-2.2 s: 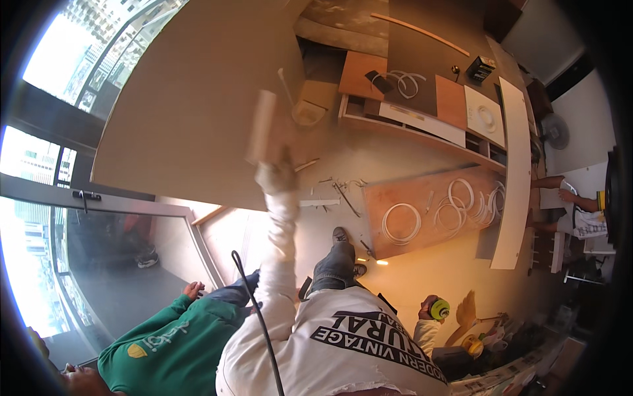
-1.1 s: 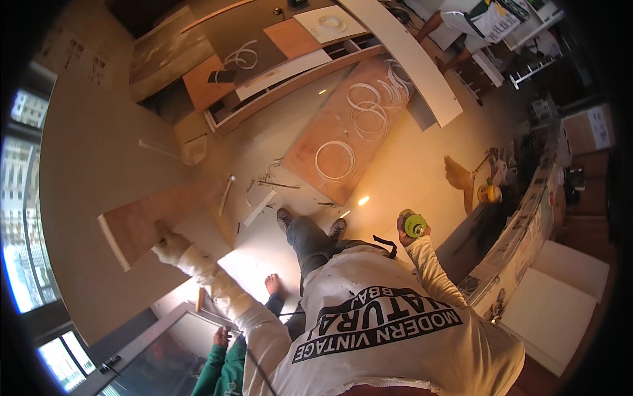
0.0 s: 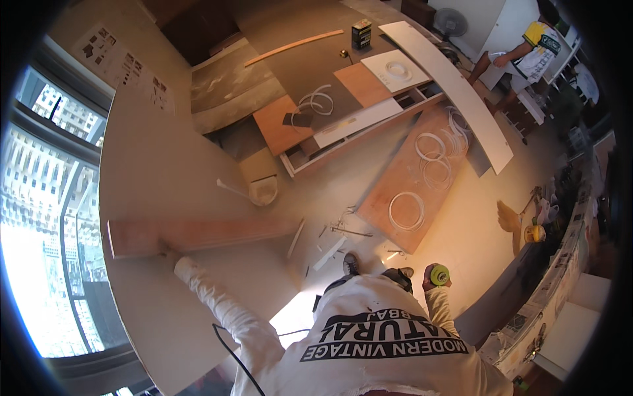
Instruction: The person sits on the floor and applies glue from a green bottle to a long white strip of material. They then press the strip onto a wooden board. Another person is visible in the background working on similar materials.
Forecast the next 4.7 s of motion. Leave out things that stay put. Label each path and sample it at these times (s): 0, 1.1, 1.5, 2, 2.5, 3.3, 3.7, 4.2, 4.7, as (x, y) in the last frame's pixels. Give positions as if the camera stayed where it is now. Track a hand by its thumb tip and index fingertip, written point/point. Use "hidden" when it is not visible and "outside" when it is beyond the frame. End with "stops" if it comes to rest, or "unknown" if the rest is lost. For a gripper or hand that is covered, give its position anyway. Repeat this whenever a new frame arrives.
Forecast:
green glue bottle: (439, 274) (439, 285) (447, 287) (436, 294) (430, 299) (422, 300) (425, 289) (443, 286) (440, 241)
left hand: (161, 240)/(162, 247) (180, 228)/(179, 236) (218, 244)/(218, 249) (319, 266)/(318, 270) (296, 234)/(295, 240) (309, 235)/(306, 240) (310, 249)/(308, 254) (345, 233)/(342, 238) (317, 202)/(314, 208)
right hand: (444, 270)/(442, 268) (444, 281)/(438, 276) (443, 283)/(439, 276) (445, 287)/(440, 282) (436, 295)/(433, 291) (433, 301)/(429, 294) (435, 288)/(433, 285) (446, 285)/(445, 279) (445, 237)/(442, 230)

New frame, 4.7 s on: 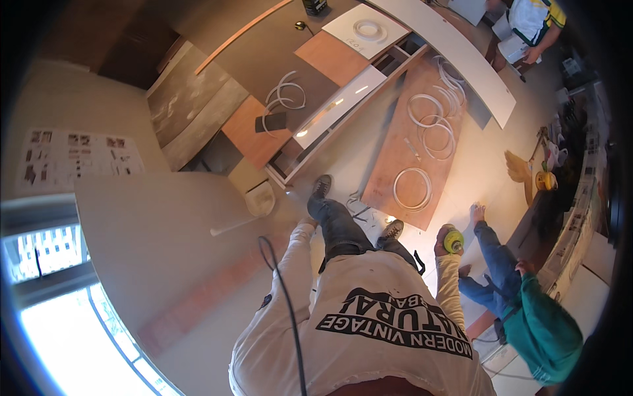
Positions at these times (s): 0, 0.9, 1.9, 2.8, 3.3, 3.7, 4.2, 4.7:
green glue bottle: (453, 241) (369, 257) (400, 206) (421, 235) (411, 250) (408, 258) stops
coil of white edging strips: (412, 188) (412, 188) (412, 188) (412, 188) (412, 188) (412, 188) (418, 191) (425, 186)
left hand: (317, 220)/(317, 226) (319, 146)/(318, 136) (329, 137)/(338, 126) (336, 137)/(344, 128) (362, 151)/(366, 140) (393, 194)/(401, 193) (411, 198)/(419, 195) (403, 194)/(406, 193)
right hand: (458, 235)/(454, 229) (382, 255)/(381, 246) (412, 205)/(409, 195) (428, 234)/(431, 229) (418, 250)/(421, 245) (415, 260)/(418, 255) stops

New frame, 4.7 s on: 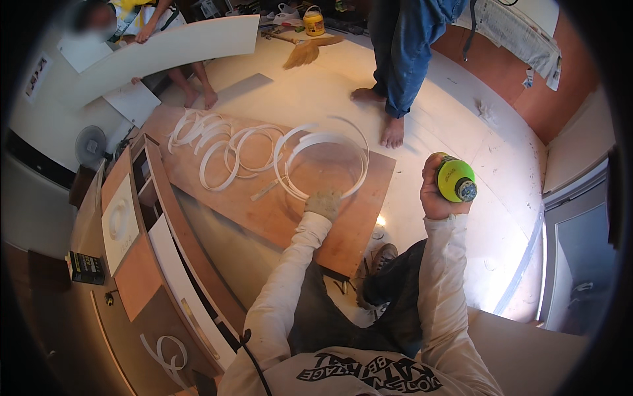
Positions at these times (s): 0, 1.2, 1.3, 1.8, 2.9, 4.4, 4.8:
green glue bottle: (454, 179) (402, 204) (400, 210) (407, 222) (406, 229) stops
long white edging strip: (281, 178) (189, 221) (180, 231) (202, 243) (273, 235) (333, 238) (383, 253)
coil of white edging strips: (324, 163) (333, 187) stops
left hand: (338, 201)/(336, 197) (199, 237)/(196, 228) (197, 245)/(197, 238) (213, 263)/(215, 256) (250, 223)/(258, 212) (259, 220)/(280, 218) (224, 232)/(251, 233)
right hand: (463, 166)/(451, 157) (403, 198)/(398, 191) (404, 210)/(400, 201) (414, 225)/(413, 216) (307, 237)/(304, 232) (380, 226)/(376, 198) (308, 256)/(296, 225)

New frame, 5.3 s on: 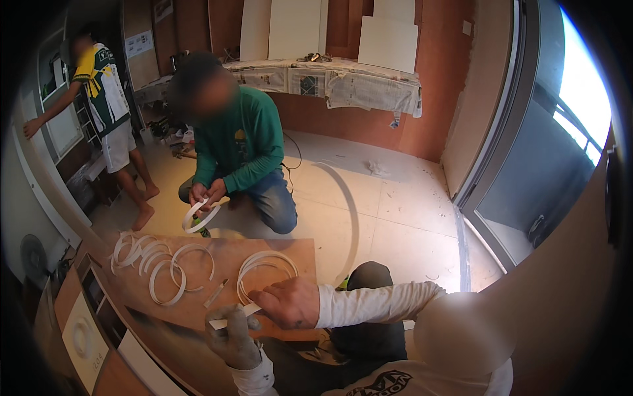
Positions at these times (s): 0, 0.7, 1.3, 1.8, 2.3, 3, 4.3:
long white edging strip: (348, 262) (246, 301) (224, 335) (225, 301) (234, 301) (230, 293) (258, 309)
left hand: (234, 309)/(232, 307) (188, 362)/(187, 355) outside (143, 389)/(143, 381) (148, 368)/(150, 359) (149, 368)/(153, 360) (155, 375)/(158, 369)
right hand: (268, 312)/(256, 295) (293, 252)/(286, 244) (323, 226)/(317, 223) (316, 230)/(312, 228) (320, 231)/(321, 227) (318, 231)/(320, 228) (329, 221)/(324, 216)

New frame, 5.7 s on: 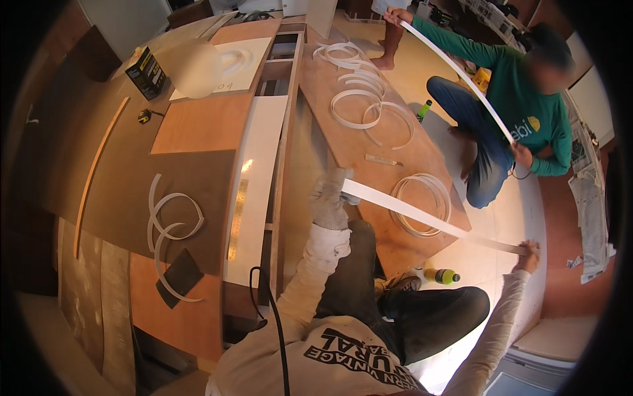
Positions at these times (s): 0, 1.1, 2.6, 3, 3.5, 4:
long white edging strip: (435, 224) (384, 223) (396, 247) (536, 223) (387, 201) (461, 187)
left hand: (338, 171)/(350, 172) (369, 193)/(385, 203) (359, 85)/(381, 57) (546, 221)/(567, 188) (504, 196)/(511, 161) (467, 204)/(463, 205)
right hand: (529, 243)/(536, 240) (377, 242)/(370, 244) (433, 238)/(439, 210) (550, 248)/(537, 212) (514, 182)/(510, 171) (474, 196)/(471, 188)

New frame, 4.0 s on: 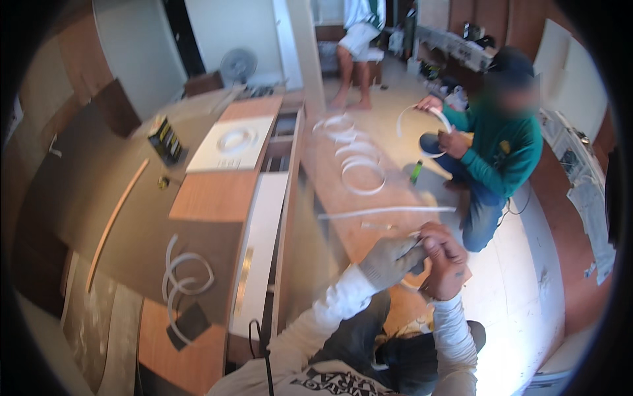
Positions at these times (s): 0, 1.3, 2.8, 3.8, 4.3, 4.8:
long white edging strip: (415, 238) (450, 286) (443, 317) (428, 289) (412, 290) (372, 287)
left hand: (425, 251)/(424, 253) (378, 251)/(380, 256) (351, 269)/(351, 274) (325, 275)/(330, 264) (331, 270)/(334, 259) (300, 236)/(311, 235)
right hand: (426, 242)/(423, 236) (557, 331)/(539, 322) (563, 347)/(569, 347) (554, 261)/(551, 259) (499, 292)/(500, 289) (428, 276)/(425, 269)

